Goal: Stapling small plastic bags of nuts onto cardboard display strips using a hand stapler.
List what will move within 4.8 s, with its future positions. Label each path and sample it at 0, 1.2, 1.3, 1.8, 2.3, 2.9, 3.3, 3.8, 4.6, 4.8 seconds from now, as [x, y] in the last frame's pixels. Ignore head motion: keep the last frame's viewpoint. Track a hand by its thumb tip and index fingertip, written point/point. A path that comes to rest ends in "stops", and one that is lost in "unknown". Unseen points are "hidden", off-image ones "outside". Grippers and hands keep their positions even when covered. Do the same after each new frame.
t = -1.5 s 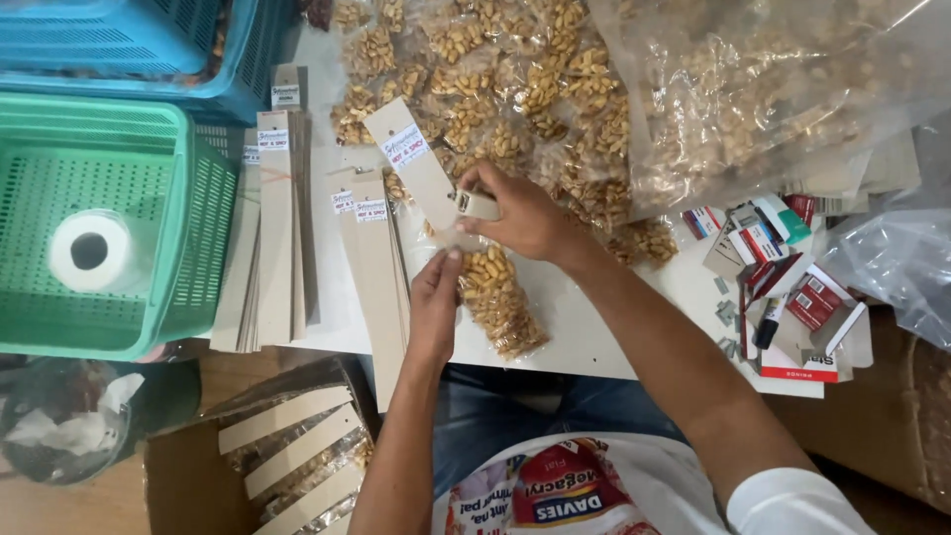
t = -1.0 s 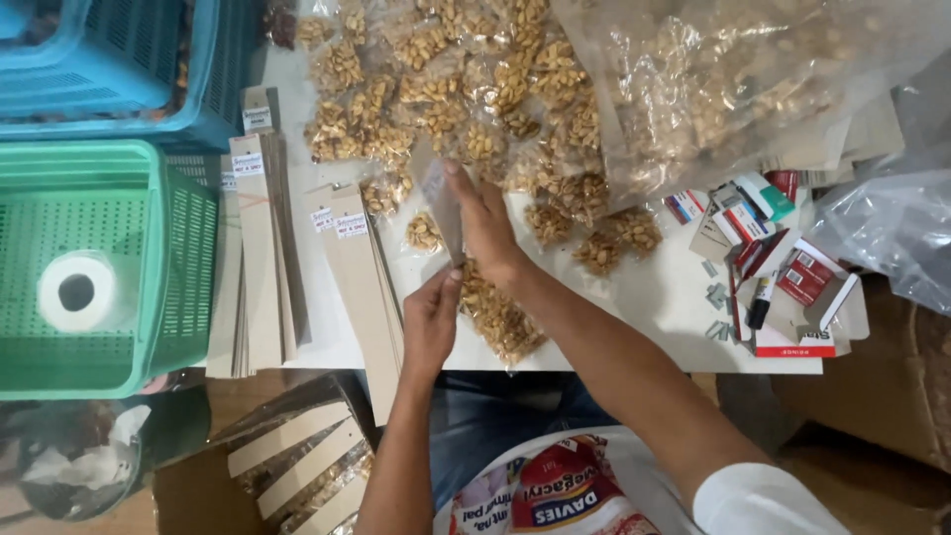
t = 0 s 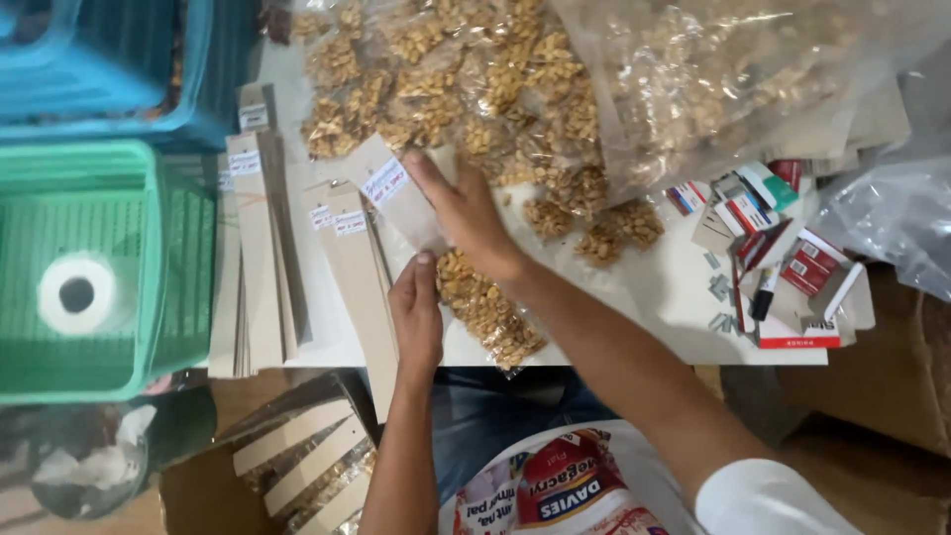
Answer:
small beige hand stapler: [444, 168] [440, 175] [438, 156] [498, 159] [432, 181] [427, 154] [486, 261] [488, 281] [433, 307] [419, 297]
labelled cardboard display strip: [443, 248] [442, 257] [445, 256] [442, 257] [441, 264] [460, 275] [189, 490] [291, 485] hidden hidden
small bag of nuts: [464, 282] [468, 289] [471, 290] [471, 289] [473, 296] [484, 313] hidden hidden hidden hidden
small bag of nuts: hidden [552, 218] [552, 218] [485, 236] [425, 251] [461, 271] hidden hidden hidden hidden
left hand: [426, 253]/[452, 264] [409, 249]/[432, 263] [409, 250]/[434, 269] [401, 255]/[414, 252] [370, 236]/[403, 222] [435, 260]/[452, 281] [179, 507]/[216, 510] [329, 482]/[312, 462] [450, 300]/[422, 275] [438, 291]/[415, 270]
right hand: [401, 160]/[406, 180] [408, 195]/[430, 192] [399, 161]/[407, 182] [505, 180]/[512, 161] [423, 198]/[427, 184] [392, 138]/[402, 192] [467, 218]/[461, 239] [469, 257]/[468, 273] [552, 220]/[575, 138] outside

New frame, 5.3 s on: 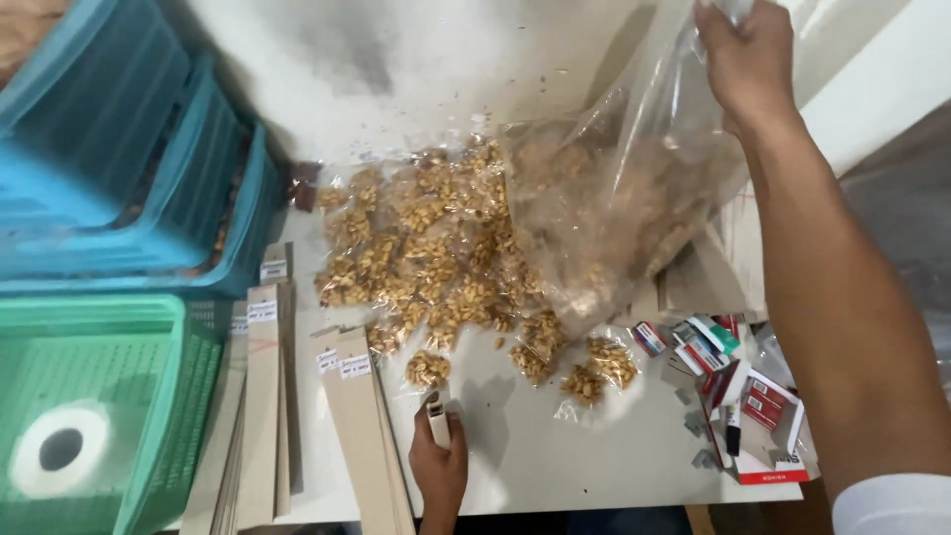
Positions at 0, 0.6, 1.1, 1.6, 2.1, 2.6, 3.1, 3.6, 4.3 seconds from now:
small beige hand stapler: [438, 425] [440, 422] [424, 430] [461, 437] [499, 432] [446, 414] [485, 461] [484, 427] [482, 398]
labelled cardboard display strip: [370, 441] [370, 441] [370, 441] [370, 441] [370, 441] [370, 439] [304, 328] [356, 316] [355, 305]
large clear plastic sack: [624, 193] [629, 189] [631, 288] stops
small bag of nuts: hidden hidden hidden hidden hidden [418, 396] [475, 504] [462, 482] [461, 466]
left hand: [449, 413]/[433, 395] [451, 415]/[435, 393] [447, 424]/[437, 414] [485, 441]/[474, 426] [478, 516]/[458, 469] outside [404, 481]/[414, 483] [442, 456]/[455, 436] [436, 436]/[448, 426]
right hand: [706, 3]/[717, 29] [710, 33]/outside [506, 303]/[516, 250] [505, 326]/[505, 283] [482, 445]/[472, 443] [432, 415]/[425, 410] [470, 489]/[462, 470] [463, 447]/[464, 420] [455, 417]/[459, 397]

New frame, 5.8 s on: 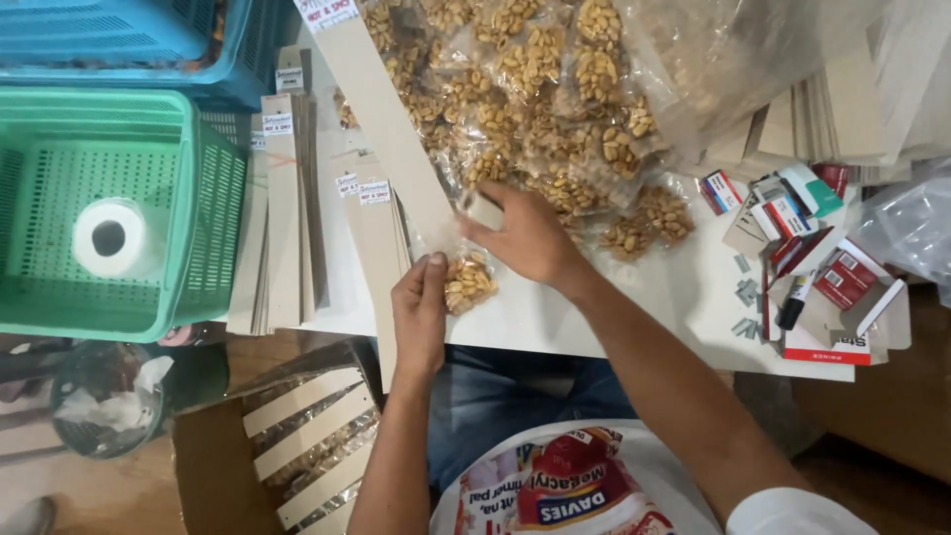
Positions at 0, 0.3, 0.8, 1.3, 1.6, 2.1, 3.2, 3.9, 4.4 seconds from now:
small beige hand stapler: [481, 210] [461, 195] [494, 216] [460, 208] [458, 166] [485, 155] [472, 171] [628, 191] [515, 212]
labelled cardboard display strip: [380, 108] [390, 134] [314, 171] [356, 148] [389, 132] [358, 174] [396, 156] [445, 181] [458, 183]
small bag of nuts: [467, 284] [469, 296] [465, 296] [462, 297] [462, 294] [462, 292] [469, 292] [510, 314] [514, 317]
small bag of nuts: hidden hidden [433, 287] [454, 275] [463, 278] [454, 274] [464, 273] [503, 293] [508, 294]
small bag of nuts: hidden hidden hidden hidden hidden hidden [620, 236] [625, 237] [502, 270]
left hand: [442, 253]/[463, 273] [452, 277]/[472, 283] [401, 271]/[392, 264] [426, 252]/[448, 264] [437, 263]/[459, 282] [420, 263]/[408, 257] [436, 247]/[457, 259] [469, 260]/[469, 247] [477, 250]/[494, 258]
right hand: [455, 220]/[468, 213] [435, 174]/[431, 204] [462, 238]/[459, 231] [436, 228]/[448, 210] [418, 168]/[421, 187] [495, 178]/[505, 159] [451, 183]/[465, 177] [625, 206]/[638, 167] [496, 225]/[508, 206]

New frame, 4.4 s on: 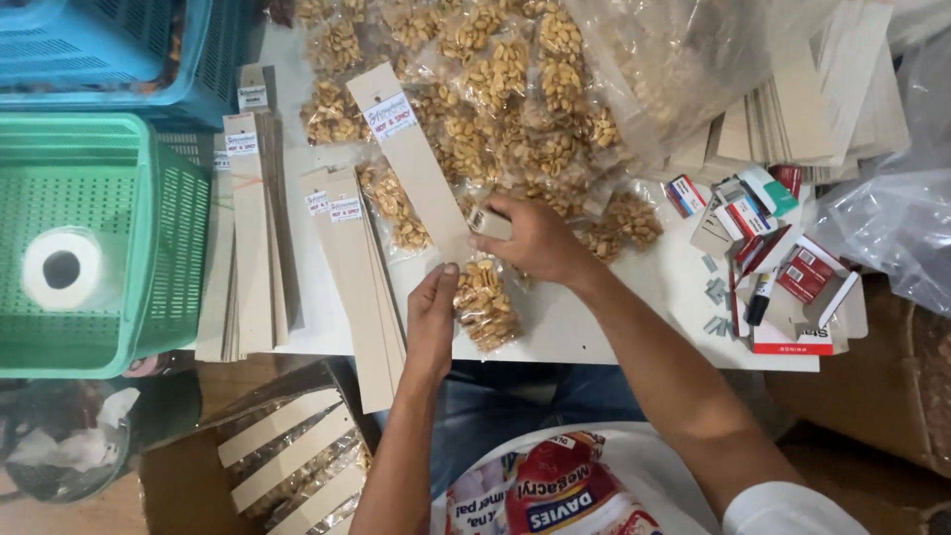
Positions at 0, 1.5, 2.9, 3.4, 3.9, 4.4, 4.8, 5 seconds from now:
small beige hand stapler: [489, 223] [471, 187] [448, 174] [456, 187] [557, 226] [444, 173] [420, 183] [420, 180]
labelled cardboard display strip: [431, 198] [428, 211] [418, 226] [433, 240] [470, 234] [411, 217] [396, 235] [402, 229]
small bag of nuts: [493, 328] [487, 333] [493, 337] [516, 330] [548, 374] [511, 331] stops
small bag of nuts: [478, 282] [471, 290] [472, 305] hidden hidden hidden hidden hidden
left hand: [453, 263]/[471, 270] [440, 267]/[459, 293] [424, 259]/[445, 283] [438, 264]/[455, 272] [481, 296]/[492, 277] [417, 273]/[426, 267] [404, 277]/[415, 275] [408, 271]/[418, 272]
right hand: [471, 237]/[482, 218] [437, 185]/[441, 196] [416, 156]/[419, 171] [429, 193]/[426, 184] [652, 162]/[595, 200] [710, 251]/[712, 244] [715, 238]/[711, 229] [640, 279]/[637, 266]

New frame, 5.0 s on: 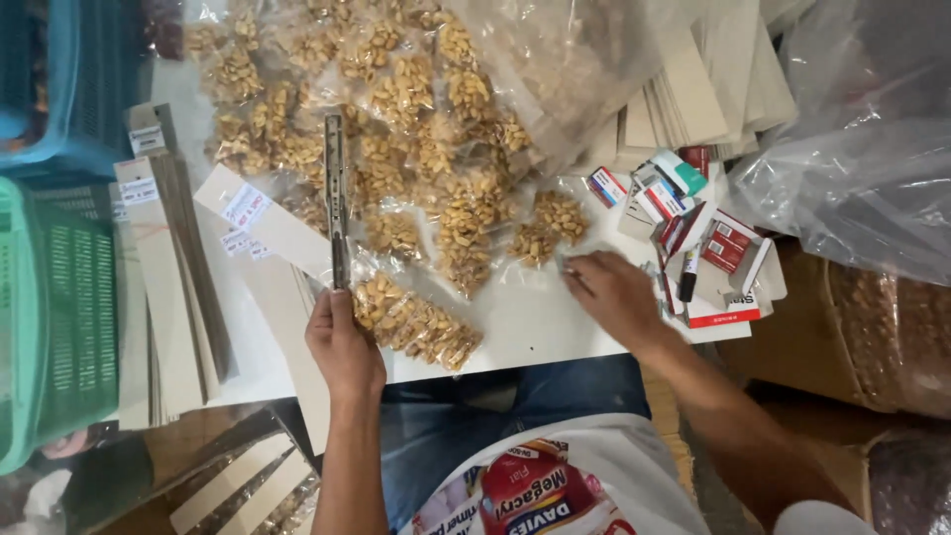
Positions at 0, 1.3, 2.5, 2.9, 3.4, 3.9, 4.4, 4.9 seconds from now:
small beige hand stapler: [336, 205] [360, 194] [376, 170] [366, 200] [374, 219] [349, 178] [441, 138] [377, 197]
labelled cardboard display strip: [324, 259] [332, 251] [352, 256] [371, 266] [348, 259] [357, 274] [361, 259] [365, 261]
small bag of nuts: [458, 346] [428, 356] [435, 364] [452, 354] [444, 358] [444, 358] [452, 357] [457, 356]
small bag of nuts: [532, 244] [532, 244] [532, 244] [532, 244] [400, 239] [382, 289] [392, 280] [399, 292]
strip of metal staples: [563, 263] [351, 288] hidden hidden hidden hidden hidden hidden
left hand: [338, 299]/[348, 299] [351, 290]/[372, 281] [351, 290]/[374, 292] [371, 299]/[385, 286] [324, 279]/[332, 267] [344, 279]/[370, 293] [346, 266]/[355, 296] [301, 250]/[342, 234]
right hand: [569, 275]/[565, 262] [356, 290]/[355, 290] [333, 173]/[352, 169] [328, 192]/[332, 218] [378, 242]/[380, 214] [308, 169]/[313, 200] [436, 150]/[441, 126] [353, 219]/[370, 185]

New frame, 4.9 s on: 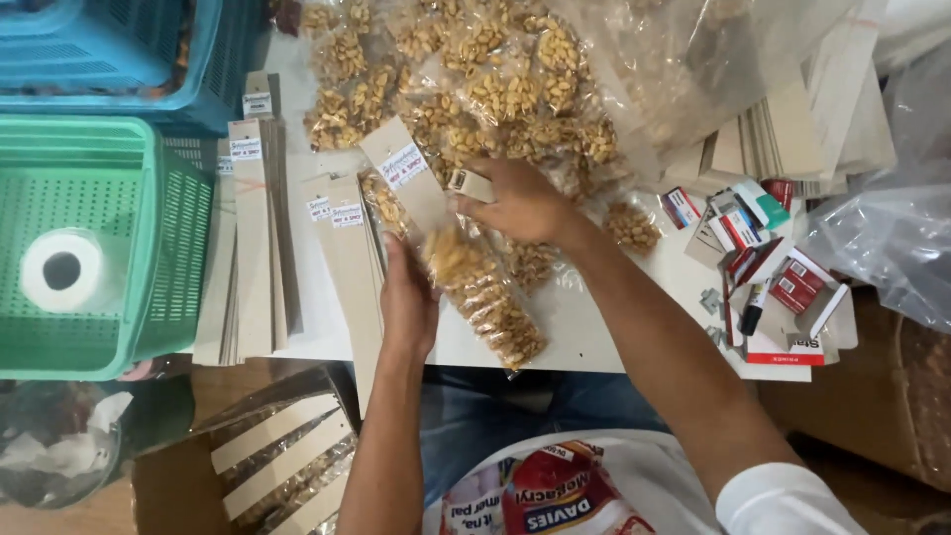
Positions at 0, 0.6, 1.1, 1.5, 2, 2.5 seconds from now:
small beige hand stapler: [471, 184] [478, 142] [473, 256] [521, 146] [439, 196] [467, 125]
labelled cardboard display strip: [449, 242] [472, 257] [465, 253] [459, 258] stops
small bag of nuts: [450, 253] [480, 263] [453, 254] [454, 252] [469, 276] [463, 269]
small bag of nuts: hidden hidden hidden [467, 162] [462, 242] [447, 235]
left hand: [397, 222]/[430, 214] [446, 249]/[460, 260] [415, 215]/[426, 202] [405, 227]/[415, 217] [402, 209]/[419, 198] [409, 229]/[425, 255]
right hand: [448, 201]/[464, 172] [449, 134]/[434, 162] [453, 222]/[457, 221] [483, 158]/[479, 159] [440, 210]/[428, 179] [440, 112]/[433, 143]

